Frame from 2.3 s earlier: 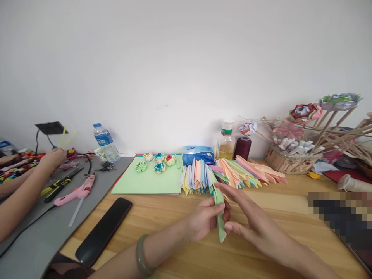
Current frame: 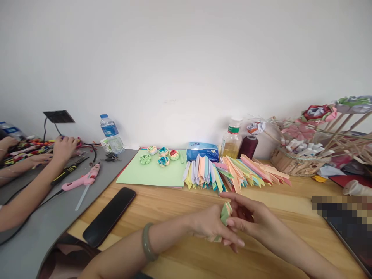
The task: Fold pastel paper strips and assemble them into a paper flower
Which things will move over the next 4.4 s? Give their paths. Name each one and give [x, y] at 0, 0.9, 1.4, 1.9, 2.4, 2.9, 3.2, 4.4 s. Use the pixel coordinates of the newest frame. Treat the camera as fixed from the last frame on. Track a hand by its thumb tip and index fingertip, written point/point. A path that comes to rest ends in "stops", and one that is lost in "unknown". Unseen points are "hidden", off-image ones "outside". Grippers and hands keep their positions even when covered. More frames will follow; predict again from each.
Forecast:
green and peach folded paper bundle: [224, 217] [228, 222] [229, 201] [230, 217] [234, 225] [238, 226] [240, 227] [244, 203]
left hand: [254, 245]/[235, 232] [246, 258]/[225, 246] [236, 210]/[232, 219] [234, 225]/[227, 219] [221, 230]/[232, 202] [228, 234]/[237, 202] [238, 236]/[247, 216] [256, 206]/[250, 211]
right hand: [224, 216]/[216, 199] [216, 223]/[215, 222] [236, 194]/[237, 200] [245, 227]/[228, 217] [254, 235]/[239, 229] [251, 238]/[238, 217] [252, 236]/[238, 217] [242, 191]/[243, 205]

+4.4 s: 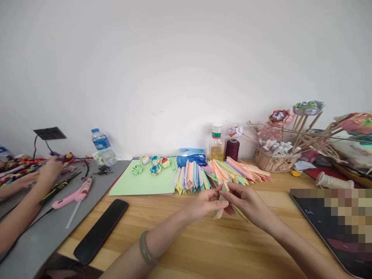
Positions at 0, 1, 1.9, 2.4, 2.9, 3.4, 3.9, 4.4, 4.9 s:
green and peach folded paper bundle: [222, 201] [217, 203] [218, 203] [215, 193] [221, 193] [222, 193] [220, 197] [217, 201] [221, 205]
left hand: [231, 202]/[228, 208] [220, 195]/[223, 198] [221, 197]/[224, 202] [214, 200]/[215, 202] [221, 197]/[217, 192] [217, 194]/[212, 194] [221, 201]/[220, 193] [217, 203]/[221, 210] [220, 207]/[220, 214]
right hand: [219, 190]/[222, 203] [213, 223]/[213, 179] [216, 221]/[211, 181] [219, 198]/[223, 173] [225, 194]/[225, 194] [229, 194]/[229, 196] [227, 198]/[222, 197] [223, 204]/[219, 205] [224, 204]/[223, 208]

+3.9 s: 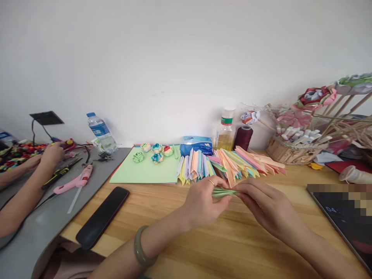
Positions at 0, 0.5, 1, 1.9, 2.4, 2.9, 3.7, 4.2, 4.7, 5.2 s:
green and peach folded paper bundle: [230, 192] [225, 195] [230, 200] [236, 202] [242, 212] [243, 214] [233, 196] [236, 197] [209, 171] [200, 161]
white spool of wire: [355, 175] [355, 175] [355, 175] [355, 175] [355, 175] [355, 175] [355, 175] outside [340, 167] [316, 171]
thin gold wire strand: hidden hidden hidden hidden hidden hidden hidden [292, 218] [261, 182] [260, 184]
left hand: [232, 197]/[231, 187] [226, 197]/[229, 205] [230, 202]/[228, 208] [231, 204]/[231, 213] [236, 213]/[234, 223] [238, 216]/[234, 226] [233, 200]/[234, 214] [241, 205]/[236, 215] [216, 175]/[214, 183] [206, 166]/[205, 175]
right hand: [239, 193]/[233, 193] [233, 199]/[228, 200] [234, 200]/[233, 204] [345, 191]/[329, 189] outside outside [259, 212]/[251, 214] [348, 193]/[350, 195] [351, 173]/[353, 168] unknown

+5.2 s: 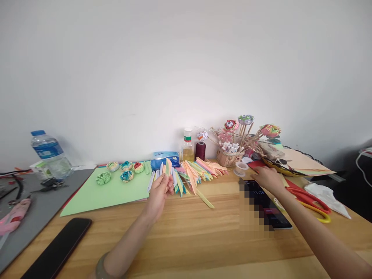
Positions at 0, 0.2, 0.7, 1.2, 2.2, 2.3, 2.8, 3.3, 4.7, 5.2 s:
green and peach folded paper bundle: [167, 170] [178, 178] [182, 178] [190, 182] [191, 183] [193, 185] [206, 210] [196, 191] [190, 200] [189, 200]
thin gold wire strand: [206, 181] [210, 184] [211, 183] [220, 179] [217, 181] [218, 181] [222, 179] [222, 182] [225, 180] [218, 184]
left hand: [172, 174]/[172, 181] [181, 180]/[182, 189] [186, 180]/[186, 189] [189, 184]/[189, 195] [187, 183]/[189, 189] [190, 185]/[190, 192] [200, 203]/[198, 212] [193, 188]/[192, 198] [194, 192]/[196, 196] [191, 196]/[191, 195]

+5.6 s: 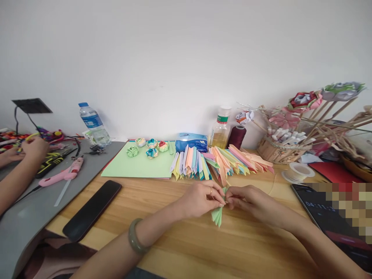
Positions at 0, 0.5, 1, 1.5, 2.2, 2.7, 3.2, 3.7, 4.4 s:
green and peach folded paper bundle: [220, 208] [229, 212] [221, 209] [223, 213] [222, 213] [222, 212] [224, 216] [224, 220] [222, 218]
thin gold wire strand: [272, 184] [275, 186] [267, 189] [255, 187] [260, 191] [257, 189] [254, 184] [255, 182] [258, 185]
left hand: [224, 204]/[227, 207] [230, 213]/[230, 213] [226, 205]/[225, 203] [229, 208]/[220, 196] [227, 210]/[226, 208] [222, 205]/[228, 211] [226, 207]/[227, 206] [230, 211]/[226, 210] [225, 208]/[224, 208]
right hand: [230, 198]/[230, 208] [230, 193]/[230, 198] [233, 200]/[231, 203] [222, 204]/[225, 209] [228, 207]/[229, 208] [232, 206]/[233, 212] [228, 197]/[230, 206] [226, 198]/[225, 203] [222, 208]/[222, 206]

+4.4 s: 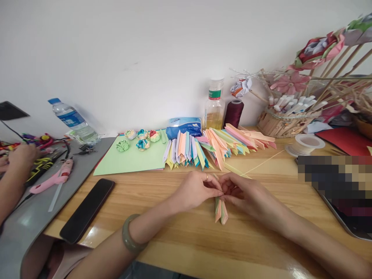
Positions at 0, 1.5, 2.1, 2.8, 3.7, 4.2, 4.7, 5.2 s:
green and peach folded paper bundle: [220, 204] [223, 193] [224, 189] [221, 181] [230, 177] [232, 183] [232, 185] [228, 179]
left hand: [223, 193]/[222, 193] [218, 188]/[219, 187] [216, 186]/[215, 188] [211, 176]/[210, 177] [222, 183]/[227, 188] [229, 192]/[225, 200] [220, 172]/[225, 179] [228, 180]/[225, 190]
right hand: [220, 193]/[220, 192] [221, 181]/[225, 191] [224, 180]/[223, 186] [222, 183]/[220, 189] [227, 185]/[223, 186] [232, 185]/[232, 192] [231, 184]/[230, 185] [224, 177]/[226, 185]

